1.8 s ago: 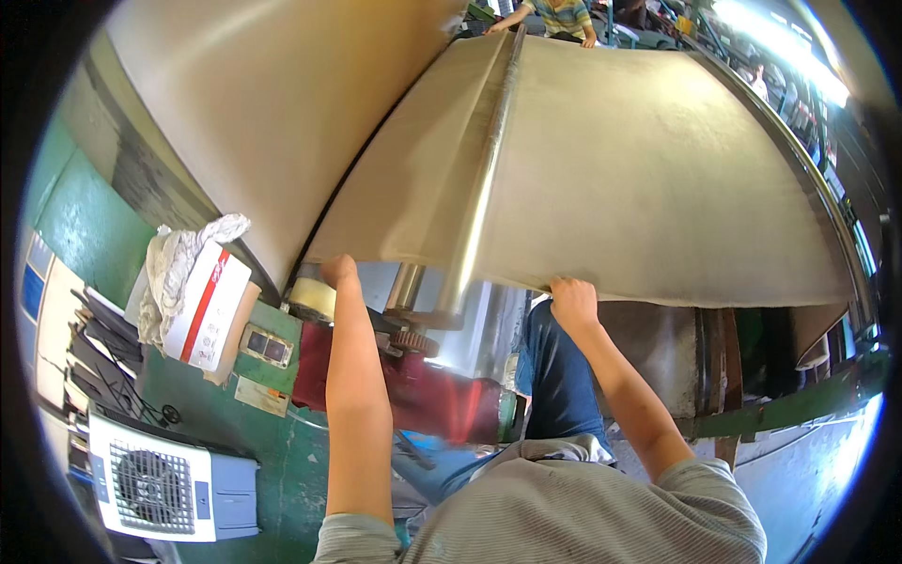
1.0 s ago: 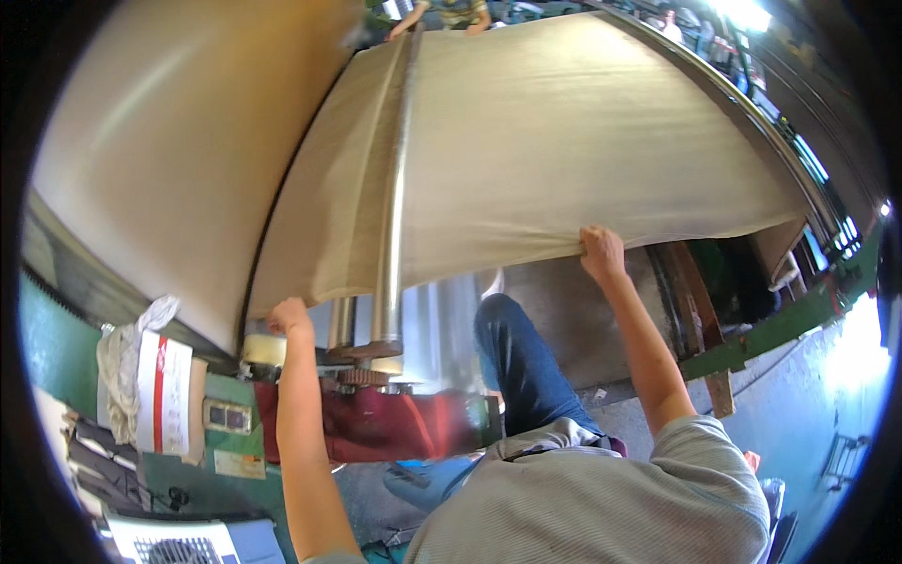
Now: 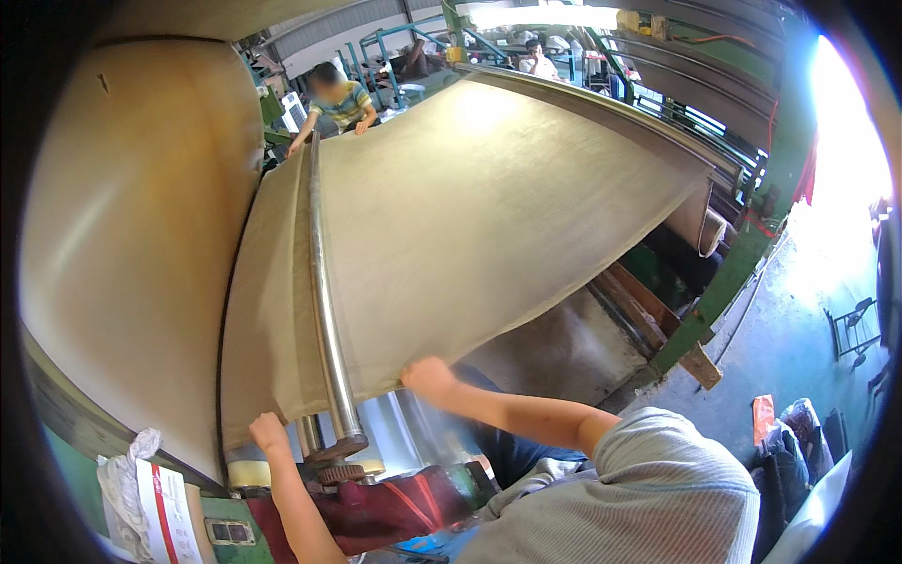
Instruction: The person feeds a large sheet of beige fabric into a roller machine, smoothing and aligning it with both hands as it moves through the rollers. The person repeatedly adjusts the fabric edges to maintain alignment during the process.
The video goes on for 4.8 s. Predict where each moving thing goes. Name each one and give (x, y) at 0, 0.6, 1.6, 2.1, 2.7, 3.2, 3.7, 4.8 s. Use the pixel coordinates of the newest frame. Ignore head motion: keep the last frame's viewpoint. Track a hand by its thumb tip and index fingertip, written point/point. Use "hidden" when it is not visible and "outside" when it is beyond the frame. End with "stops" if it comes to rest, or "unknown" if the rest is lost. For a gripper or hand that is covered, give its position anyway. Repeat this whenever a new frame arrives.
large beige fabric sheet: (440, 233) (420, 226) (421, 243) (411, 269) (417, 295) (415, 291) (424, 315) (410, 327)
right hand: (419, 383)/(418, 383) (431, 333)/(425, 330) (393, 382)/(390, 380) (505, 303)/(501, 300) (445, 368)/(444, 368) (446, 332)/(434, 323) (506, 331)/(505, 325) (489, 291)/(478, 283)

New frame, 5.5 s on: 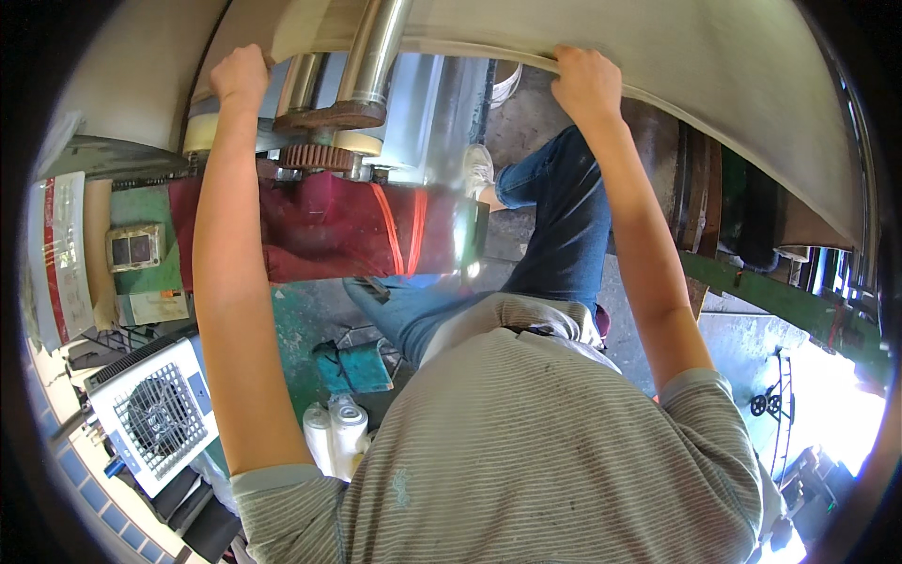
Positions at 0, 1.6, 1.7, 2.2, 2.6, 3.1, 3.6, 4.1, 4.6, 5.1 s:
large beige fabric sheet: (536, 20) (538, 12) (538, 8) (544, 10) (542, 7) (548, 3) (549, 5) outside stops
right hand: (566, 73)/(565, 65) (557, 56)/(548, 45) (642, 56)/(635, 45) (584, 64)/(582, 59) (528, 53)/(526, 43) (644, 77)/(640, 74) (561, 65)/(562, 63) (628, 65)/(630, 41) (614, 75)/(614, 67) (540, 59)/(536, 49)

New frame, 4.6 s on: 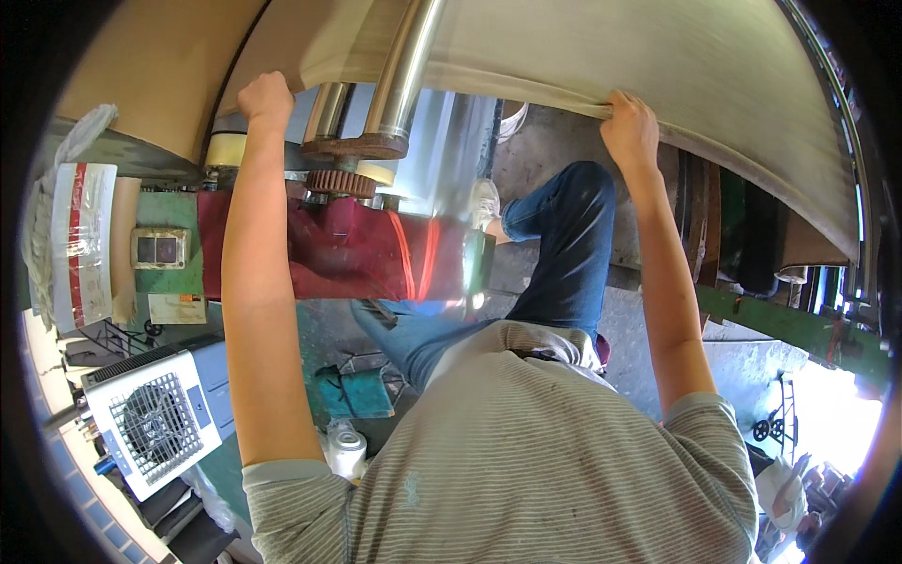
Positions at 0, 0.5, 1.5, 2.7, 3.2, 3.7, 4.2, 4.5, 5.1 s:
large beige fabric sheet: (557, 39) (558, 40) (564, 40) (604, 5) outside (644, 4) outside outside outside
left hand: (283, 93)/(277, 89) (288, 88)/(282, 85) (277, 95)/(274, 95) (275, 92)/(276, 97) (279, 88)/(280, 93) (278, 93)/(279, 98) (292, 88)/(293, 92) (288, 95)/(289, 100) (303, 79)/(305, 85)
right hand: (615, 113)/(614, 105) (546, 99)/(543, 90) (581, 106)/(579, 100) (554, 120)/(555, 117) (630, 100)/(634, 88) (638, 132)/(638, 133) (579, 119)/(579, 116) (539, 106)/(540, 101) (658, 108)/(657, 96)

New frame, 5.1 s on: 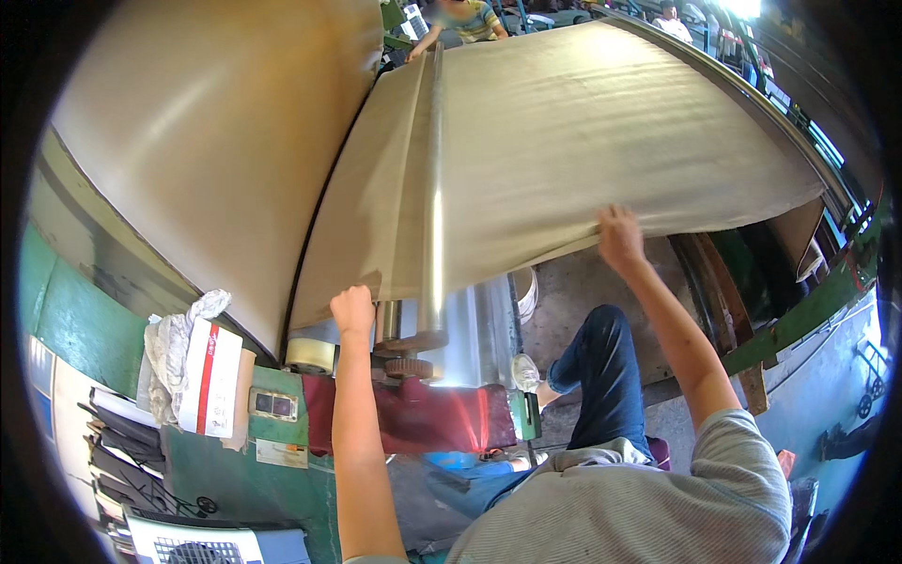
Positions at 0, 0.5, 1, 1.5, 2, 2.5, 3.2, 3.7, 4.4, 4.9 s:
left hand: (358, 299)/(360, 303) (346, 310)/(348, 313) (344, 310)/(345, 314) (351, 306)/(352, 309) (345, 309)/(346, 314) (348, 306)/(350, 310) (352, 302)/(353, 304) (345, 305)/(346, 310) (355, 298)/(356, 303) (357, 297)/(359, 301)
right hand: (605, 236)/(601, 228) (576, 264)/(574, 261) (525, 273)/(523, 270) (561, 260)/(555, 251) (595, 260)/(594, 258) (544, 269)/(543, 266) (585, 246)/(585, 238) (579, 263)/(579, 260) (513, 277)/(512, 271) (601, 231)/(600, 225)

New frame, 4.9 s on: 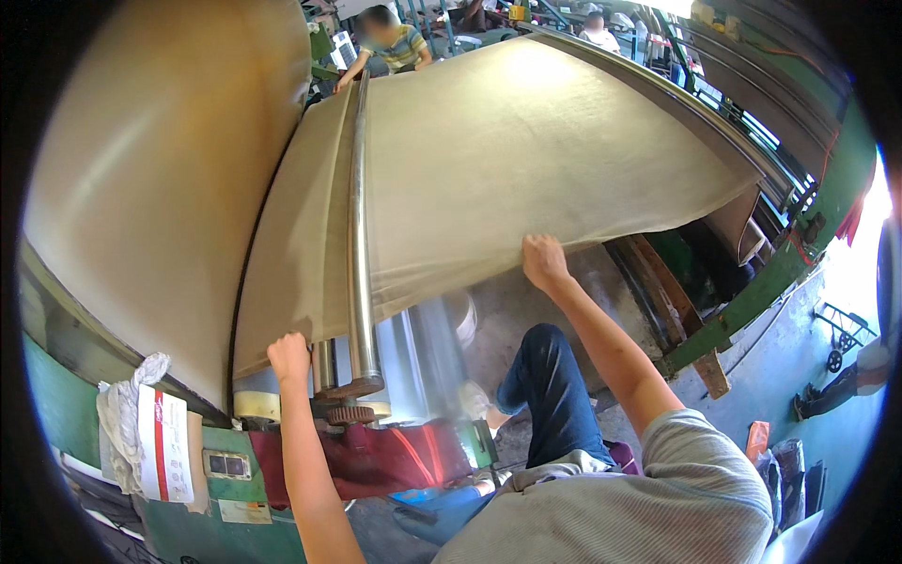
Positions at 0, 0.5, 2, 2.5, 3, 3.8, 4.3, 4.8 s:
large beige fabric sheet: (476, 172) (475, 181) (469, 184) (460, 185) (467, 184) (476, 173) (477, 180) (478, 183)
right hand: (527, 254)/(526, 248) (477, 306)/(477, 302) (477, 306)/(476, 303) (460, 311)/(455, 304) (515, 274)/(515, 273) (450, 304)/(447, 299) (490, 292)/(490, 291) (440, 312)/(439, 310)

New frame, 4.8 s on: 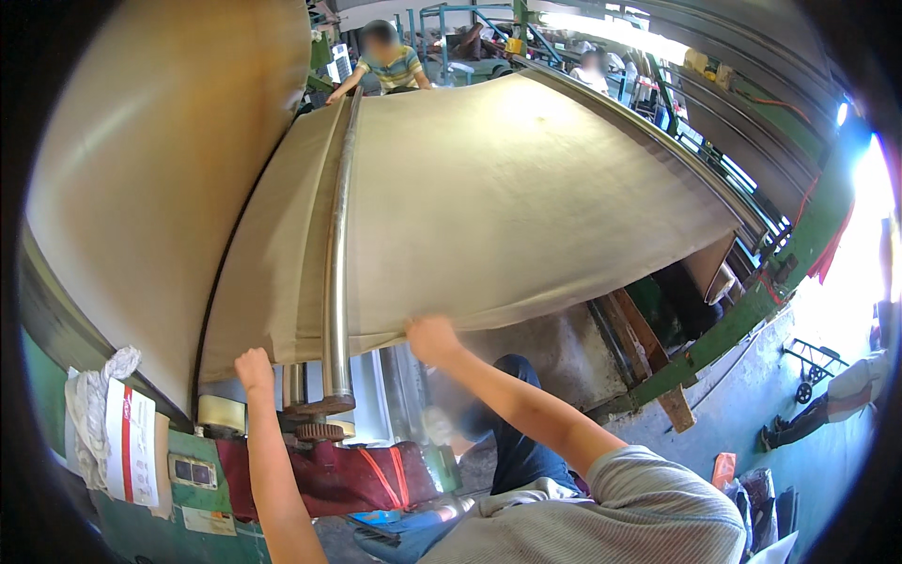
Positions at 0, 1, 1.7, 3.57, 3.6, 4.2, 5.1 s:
right hand: (417, 335)/(416, 333) (474, 320)/(475, 318) (411, 331)/(408, 324) (507, 292)/(508, 291) (502, 298)/(504, 298) (446, 336)/(447, 333) (493, 306)/(493, 302)

